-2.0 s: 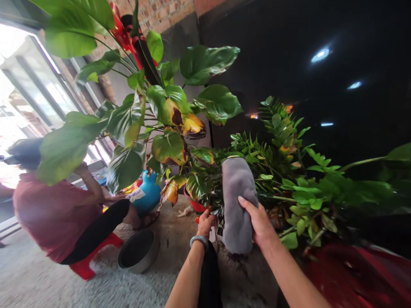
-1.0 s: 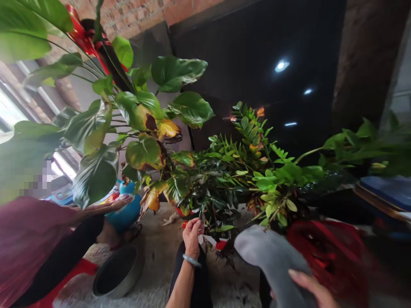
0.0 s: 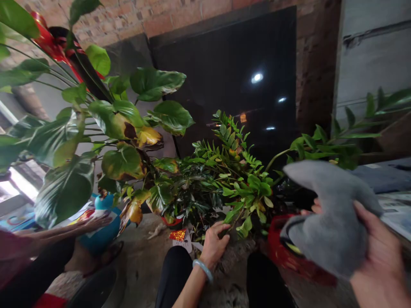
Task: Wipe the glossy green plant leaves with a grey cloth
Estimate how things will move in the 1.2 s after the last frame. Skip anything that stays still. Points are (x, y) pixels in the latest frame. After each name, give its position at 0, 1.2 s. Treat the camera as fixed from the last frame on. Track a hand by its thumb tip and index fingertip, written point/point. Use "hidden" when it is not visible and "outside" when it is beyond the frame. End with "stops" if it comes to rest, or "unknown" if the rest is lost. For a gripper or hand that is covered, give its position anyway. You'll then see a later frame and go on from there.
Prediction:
grey cloth: (331, 218) (277, 197)
left hand: (226, 236)/(233, 226) (230, 251)/(238, 238)
right hand: (331, 201)/(315, 201) (278, 192)/(278, 185)

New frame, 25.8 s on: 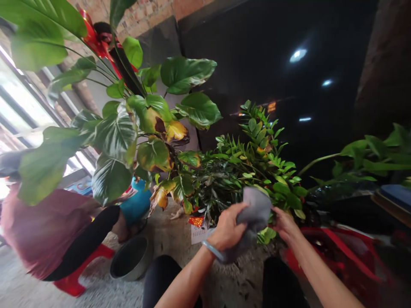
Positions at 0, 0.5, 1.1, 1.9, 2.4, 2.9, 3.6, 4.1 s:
grey cloth: (249, 221) (238, 204) (239, 225) (229, 210) (232, 208) (235, 231) (226, 193) (240, 217)
left hand: (243, 223)/(249, 203) (233, 209)/(238, 190) (233, 220)/(241, 202) (226, 205)/(228, 186) (226, 206)/(233, 188) (229, 229)/(242, 213) (223, 192)/(222, 175) (234, 210)/(238, 191)

